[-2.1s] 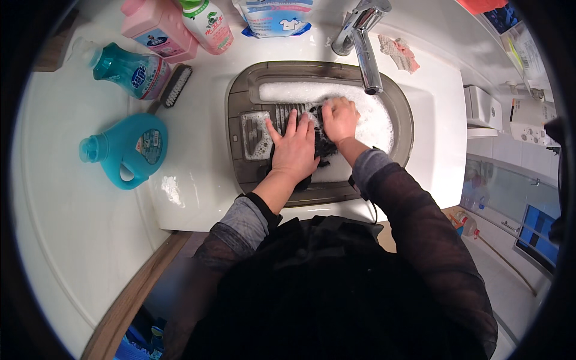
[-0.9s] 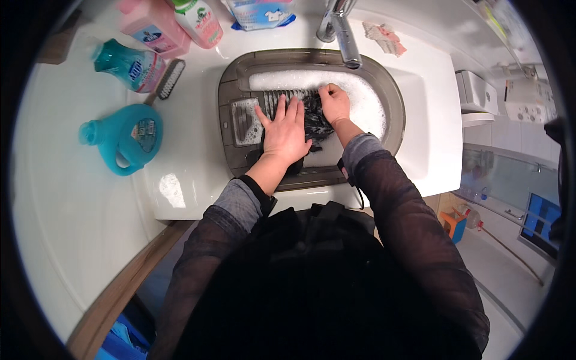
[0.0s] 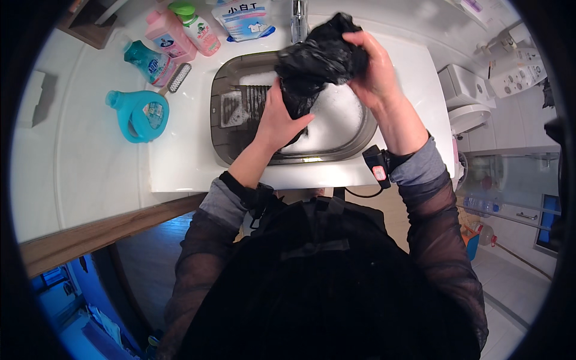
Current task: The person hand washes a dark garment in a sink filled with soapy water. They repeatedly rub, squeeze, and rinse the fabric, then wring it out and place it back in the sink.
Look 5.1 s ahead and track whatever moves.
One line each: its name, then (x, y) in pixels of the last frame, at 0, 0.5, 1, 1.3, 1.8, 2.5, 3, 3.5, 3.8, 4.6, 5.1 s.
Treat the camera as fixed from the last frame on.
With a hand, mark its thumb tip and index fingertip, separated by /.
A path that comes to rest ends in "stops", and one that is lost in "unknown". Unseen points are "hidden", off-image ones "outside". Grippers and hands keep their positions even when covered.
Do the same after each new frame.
dark garment: (315, 63) (278, 97) (274, 88) (291, 98) (293, 97) (286, 86) (282, 86) (280, 105) (283, 113) (286, 108) (327, 114)
left hand: (312, 114)/(285, 73) (274, 68)/(267, 64) (228, 72)/(245, 68) (260, 97)/(263, 101) (270, 115)/(267, 78) (257, 98)/(252, 86) (239, 77)/(267, 83) (277, 103)/(262, 73) (284, 127)/(283, 98) (298, 99)/(292, 87) (313, 133)/(307, 90)
right hand: (346, 33)/(336, 34) (304, 68)/(300, 47) (323, 102)/(317, 92) (331, 94)/(334, 82) (320, 111)/(332, 91) (314, 92)/(318, 84) (303, 75)/(296, 64) (289, 124)/(296, 98) (287, 140)/(295, 120) (294, 113)/(308, 109) (347, 118)/(347, 107)

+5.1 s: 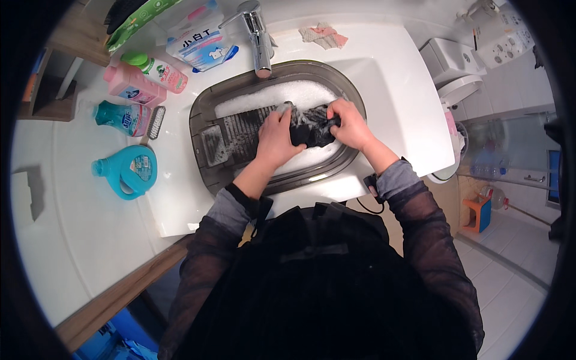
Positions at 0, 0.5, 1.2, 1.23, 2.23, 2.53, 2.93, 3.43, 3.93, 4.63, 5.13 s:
dark garment: (311, 127) (313, 130) (318, 128) (318, 129) (319, 130) (316, 130) (319, 135) (321, 135) (319, 123) (314, 131) (317, 121)
left hand: (302, 150)/(286, 106) (318, 155)/(304, 109) (312, 151)/(295, 114) (312, 156)/(294, 117) (312, 147)/(302, 129) (310, 141)/(301, 119) (312, 166)/(308, 133) (306, 142)/(306, 138) (299, 132)/(285, 117) (308, 131)/(305, 118) (292, 123)/(297, 108)
right hand: (334, 127)/(331, 115) (320, 148)/(319, 121) (323, 117)/(312, 102) (323, 117)/(311, 103) (322, 125)/(314, 115) (331, 133)/(318, 118) (341, 159)/(324, 144) (330, 132)/(320, 122) (331, 99)/(324, 103) (314, 145)/(304, 109) (326, 118)/(326, 96)

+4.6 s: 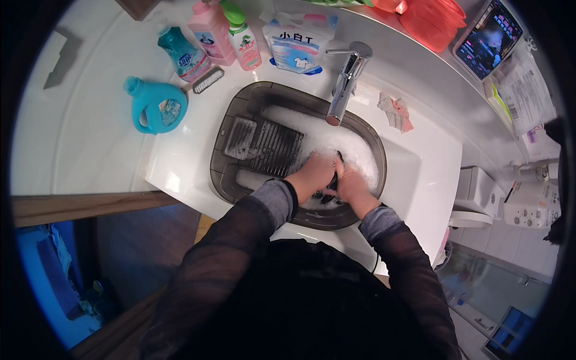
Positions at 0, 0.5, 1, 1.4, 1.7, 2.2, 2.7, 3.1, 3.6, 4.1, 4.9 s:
dark garment: (332, 182) (340, 177) (337, 166) (341, 186) (346, 175) (335, 171) (339, 174) (338, 173) (338, 167) (335, 159) (333, 168)
left hand: (327, 179)/(332, 166) (320, 164)/(332, 155) (318, 195)/(324, 174) (324, 175)/(326, 169) (333, 169)/(335, 153) (303, 189)/(320, 167) (306, 189)/(324, 166) (305, 188)/(323, 163) (316, 194)/(316, 167) (304, 181)/(300, 172) (300, 188)/(302, 182)
right hand: (324, 193)/(337, 158) (350, 180)/(363, 162) (329, 202)/(335, 172) (337, 181)/(344, 152) (353, 180)/(358, 163) (325, 212)/(329, 175) (340, 182)/(349, 147) (342, 177)/(352, 147) (343, 174)/(348, 150) (348, 167)/(350, 155) (339, 178)/(343, 158)

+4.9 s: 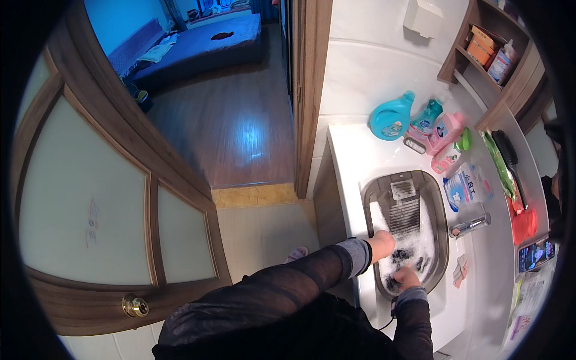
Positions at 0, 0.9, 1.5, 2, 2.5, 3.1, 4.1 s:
left hand: (377, 252)/(381, 250) (386, 260)/(389, 254) (377, 256)/(384, 253) (373, 248)/(373, 247) (415, 243)/(407, 235) (413, 245)/(424, 244) (409, 255)/(413, 249)
right hand: (392, 275)/(403, 269) (397, 272)/(398, 265) (397, 278)/(408, 267) (395, 272)/(407, 260) (412, 279)/(425, 265) (406, 289)/(418, 275) (406, 269)/(406, 270)

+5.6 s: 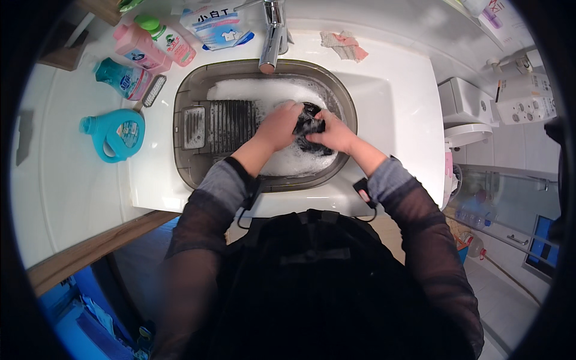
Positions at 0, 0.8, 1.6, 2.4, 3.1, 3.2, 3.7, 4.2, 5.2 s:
dark garment: (310, 128) (305, 141) (305, 128) (308, 139) (305, 131) (304, 132) (272, 140) stops
left hand: (293, 133)/(304, 106) (285, 140)/(296, 119) (306, 154)/(294, 106) (302, 124)/(304, 113) (275, 135)/(272, 111) (269, 138)/(265, 115) (271, 143)/(263, 120) (167, 158)/(146, 156) (127, 153)/(153, 128)
right hand: (308, 138)/(314, 117) (316, 151)/(304, 126) (305, 133)/(315, 107) (304, 139)/(320, 101) (307, 140)/(322, 96) (307, 142)/(321, 97) (303, 43)/(293, 53) (308, 77)/(304, 83) (324, 51)/(310, 55)

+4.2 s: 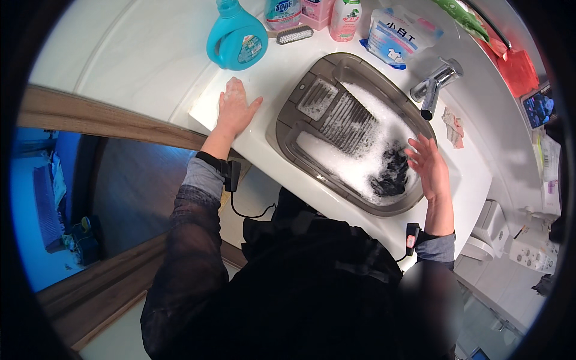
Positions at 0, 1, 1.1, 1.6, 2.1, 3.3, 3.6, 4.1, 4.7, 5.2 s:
left hand: (259, 99)/(237, 81) (231, 64)/(272, 64) (237, 64)/(277, 68) (267, 65)/(292, 82) (262, 71)/(289, 86) (278, 71)/(295, 92) (273, 71)/(291, 95) (279, 70)/(297, 93) (280, 70)/(297, 86) (281, 85)/(289, 101)
right hand: (431, 138)/(418, 136) (445, 126)/(435, 120) (459, 118)/(447, 113) (442, 65)/(438, 60) (471, 85)/(459, 72) (413, 114)/(405, 105) (386, 98)/(380, 97) (374, 88)/(358, 85) (329, 82)/(311, 84) (414, 121)/(405, 112)

